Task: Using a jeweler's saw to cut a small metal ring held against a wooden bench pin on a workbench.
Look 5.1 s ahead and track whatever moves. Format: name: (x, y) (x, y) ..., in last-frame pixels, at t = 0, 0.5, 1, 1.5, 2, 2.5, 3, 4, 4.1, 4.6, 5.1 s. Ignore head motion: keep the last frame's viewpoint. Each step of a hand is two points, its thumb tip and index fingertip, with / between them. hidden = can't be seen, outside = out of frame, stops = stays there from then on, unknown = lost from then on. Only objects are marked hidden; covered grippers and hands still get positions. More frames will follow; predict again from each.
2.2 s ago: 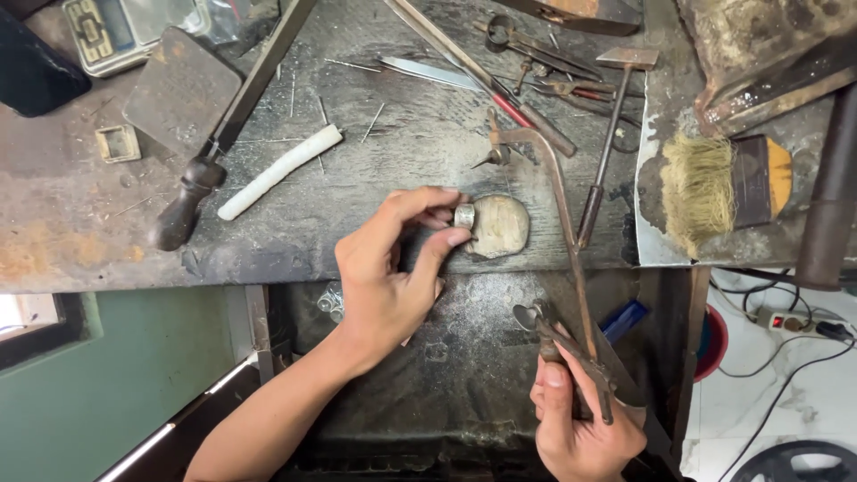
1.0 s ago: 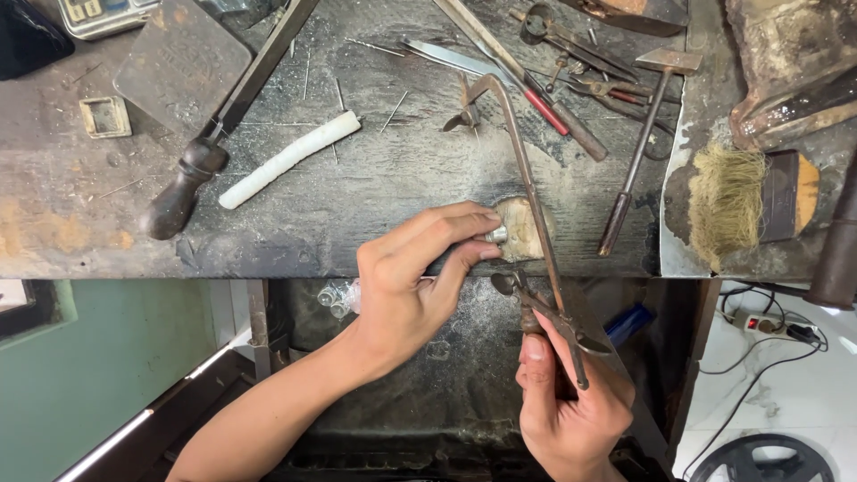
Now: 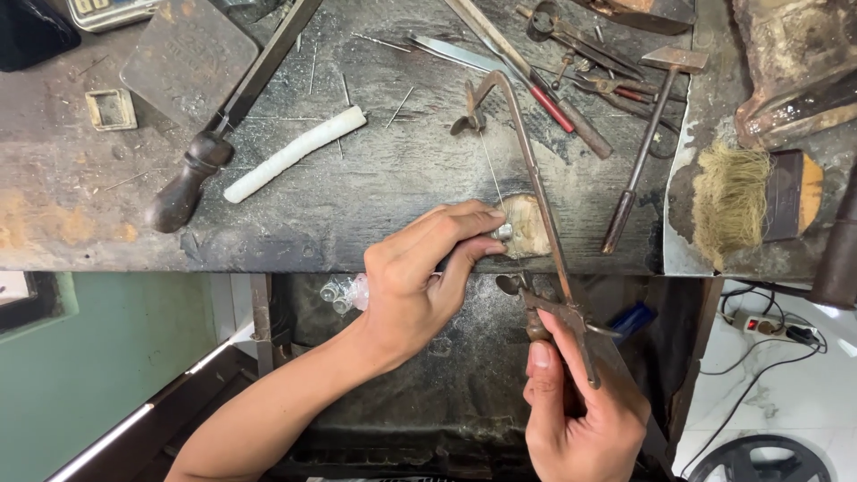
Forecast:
jeweler's saw: (545, 204) (547, 227) (554, 285) (550, 212) (540, 199) (544, 194) (544, 204) (576, 238) (556, 213) (548, 192) (541, 216)
left hand: (491, 234)/(497, 224) (490, 233)/(496, 223) (498, 236)/(500, 223) (496, 239)/(501, 228) (488, 235)/(495, 230) (486, 233)/(490, 239) (486, 233)/(487, 242) (491, 233)/(492, 238) stops
right hand: (546, 347)/(544, 320) (546, 363)/(544, 335) (545, 390)/(543, 366) (554, 353)/(553, 323) (547, 343)/(550, 312) (544, 344)/(548, 312) (547, 354)/(546, 320) (573, 375)/(568, 345) (564, 358)/(561, 325) (539, 341)/(546, 306) (543, 353)/(540, 324)

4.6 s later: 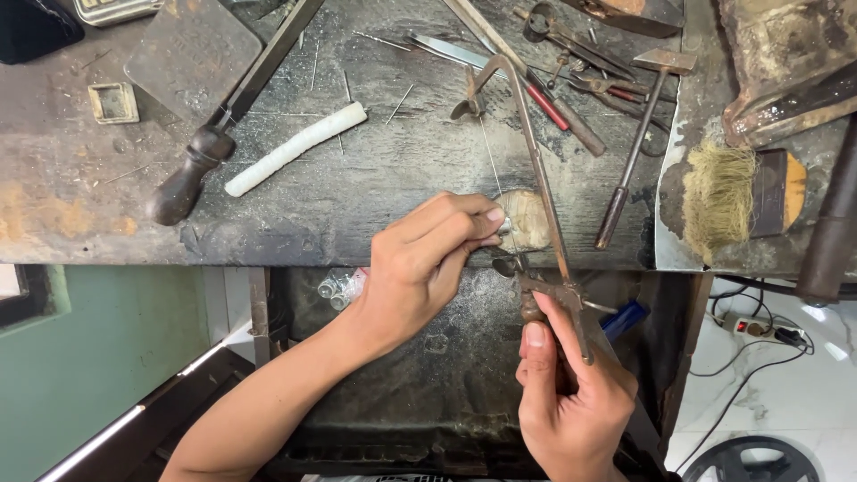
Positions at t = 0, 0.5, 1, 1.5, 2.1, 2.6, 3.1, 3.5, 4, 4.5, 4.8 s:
jeweler's saw: (544, 187) (537, 210) (522, 224) (531, 268) (554, 202) (550, 196) (536, 209) (646, 195) (638, 202) (642, 193) (642, 192)
small silver ring: (503, 226) (504, 225) (504, 223) (506, 224) (503, 222) (506, 224) (499, 215) (482, 200) stops
left hand: (483, 226)/(490, 230) (483, 224)/(491, 227) (479, 220)/(487, 228) (484, 221)/(487, 230) (495, 229)/(501, 207) (497, 232)/(501, 221) (482, 214)/(502, 201) (476, 218)/(486, 178) (482, 229)/(490, 183) (484, 230)/(498, 199) (475, 215)/(501, 189)
right hand: (535, 332)/(541, 299) (539, 344)/(536, 315) (526, 347)/(535, 319) (522, 373)/(531, 347) (549, 341)/(551, 311) (542, 331)/(549, 302) (539, 329)/(546, 308) (567, 319)/(571, 296) (559, 316)/(563, 296) (561, 312)/(567, 286) (559, 313)/(568, 288)

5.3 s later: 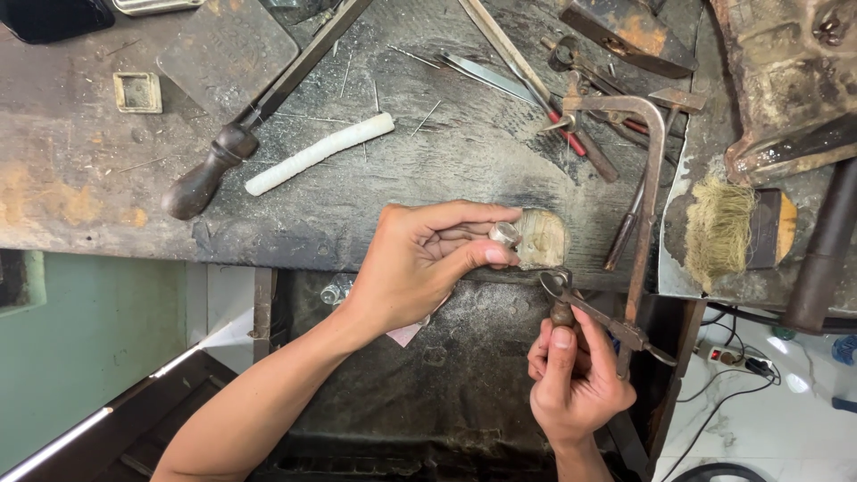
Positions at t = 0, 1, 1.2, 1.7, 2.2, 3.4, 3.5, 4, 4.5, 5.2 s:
jeweler's saw: (647, 221) (644, 222) (643, 223) (641, 222) (639, 223) (551, 245) (550, 246) (538, 234) stops
small silver ring: (505, 234) (501, 226) (507, 231) (504, 225) (506, 229) (517, 235) (517, 235) (520, 237) stops
left hand: (506, 254)/(515, 218) (493, 226)/(505, 218) (495, 230)/(509, 219) (498, 232)/(512, 213) (503, 243)/(521, 211) (512, 243)/(504, 237) (510, 239)/(512, 228) (505, 239)/(513, 233) (502, 241)/(511, 238) (507, 243)/(510, 244)
right hand: (562, 332)/(571, 308) (561, 332)/(568, 308) (562, 333)/(569, 309) (561, 333)/(567, 308) (561, 341)/(572, 311) (547, 356)/(557, 333) (545, 356)/(555, 339) (534, 347)/(547, 330) (535, 344)/(547, 324) (533, 342)/(541, 323)

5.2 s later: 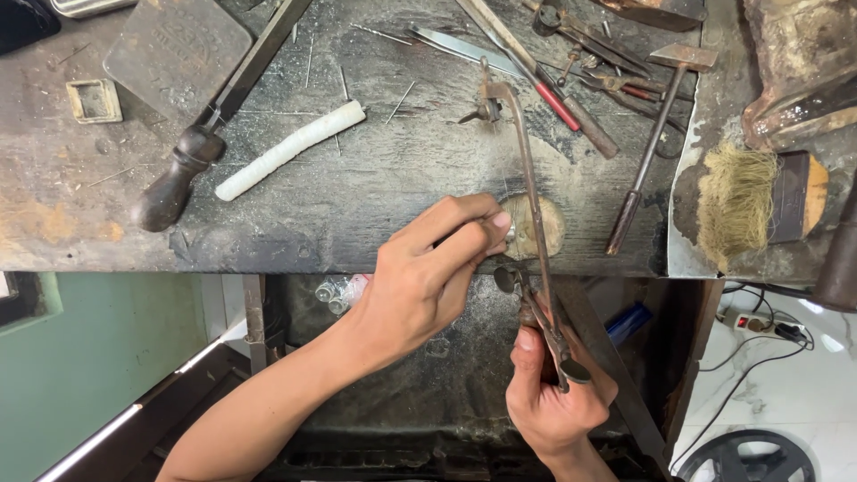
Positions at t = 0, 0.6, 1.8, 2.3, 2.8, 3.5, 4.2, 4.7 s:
jeweler's saw: (536, 214) (524, 213) (550, 278) (526, 210) (511, 207) (545, 283) (531, 205) (531, 216)
right hand: (529, 335)/(539, 313) (518, 334)/(530, 309) (536, 368)/(542, 346) (522, 330)/(536, 301) (516, 324)/(532, 302) (528, 369)/(538, 345) (528, 332)/(540, 310) (525, 337)/(536, 316)

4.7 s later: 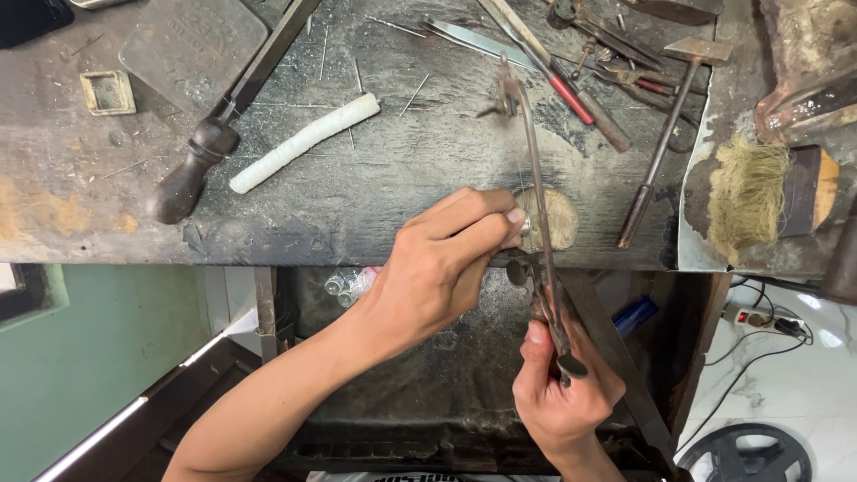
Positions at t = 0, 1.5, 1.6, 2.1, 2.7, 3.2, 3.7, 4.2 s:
jeweler's saw: (542, 209) (552, 197) (552, 199) (556, 205) (580, 285) (554, 197) (551, 203) (560, 270)
right hand: (536, 328)/(546, 308) (537, 315)/(544, 286) (536, 315)/(543, 288) (534, 321)/(546, 290) (546, 376)/(559, 356) (544, 323)/(554, 297) (536, 318)/(544, 292) (535, 359)/(547, 339)

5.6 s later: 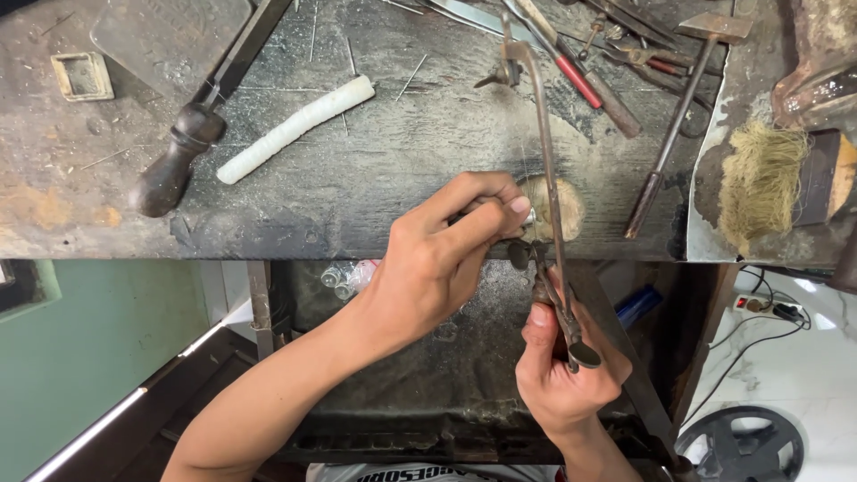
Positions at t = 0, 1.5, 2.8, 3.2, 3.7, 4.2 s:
jeweler's saw: (552, 190) (557, 188) (559, 239) (606, 269) (551, 185) (555, 235)
right hand: (541, 311)/(552, 281) (546, 315)/(558, 290) (536, 336)/(547, 310) (563, 369)/(571, 337) (541, 316)/(550, 295) (551, 348)/(553, 326)

